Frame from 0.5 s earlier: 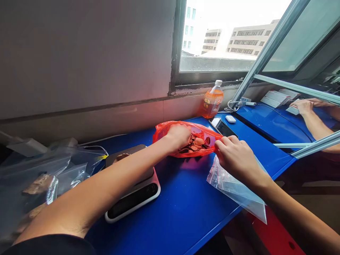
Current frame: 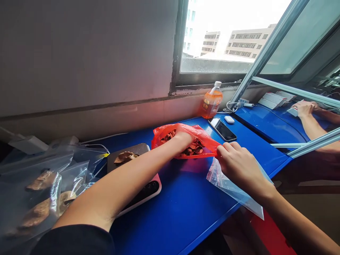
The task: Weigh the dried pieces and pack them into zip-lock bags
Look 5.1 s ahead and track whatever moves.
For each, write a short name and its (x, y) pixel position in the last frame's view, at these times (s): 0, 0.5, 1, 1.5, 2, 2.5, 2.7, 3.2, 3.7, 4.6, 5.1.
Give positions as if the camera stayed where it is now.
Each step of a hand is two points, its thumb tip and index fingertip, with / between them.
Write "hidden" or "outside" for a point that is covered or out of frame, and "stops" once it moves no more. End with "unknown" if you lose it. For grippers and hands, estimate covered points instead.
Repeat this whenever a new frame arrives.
small brown dried piece: hidden hidden (132, 162) outside (102, 220) (115, 189) (119, 179) (125, 178) stops
empty clear zip-lock bag: (234, 186) (234, 186) (234, 186) (234, 186) (234, 186) (234, 186) (234, 186) (234, 186) (234, 186) (234, 186) (225, 185)
clear zip-lock bag with dried pieces: (35, 195) (35, 195) (35, 195) (35, 195) (35, 195) (35, 195) (35, 195) (35, 199) (40, 196) (25, 205) (25, 205)
right hand: (219, 155)/(221, 158) (208, 153)/(206, 153) (210, 157)/(209, 156) outside (139, 199)/(128, 207) (140, 189)/(131, 186) (136, 195)/(128, 192) (155, 169)/(150, 169) (150, 175)/(146, 177) unknown

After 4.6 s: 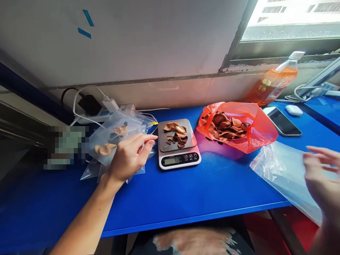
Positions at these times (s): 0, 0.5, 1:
empty clear zip-lock bag: (290, 177) (279, 169) hidden
left hand: (152, 141)/(156, 140) (159, 147)/(164, 146) (159, 155)/(165, 150)

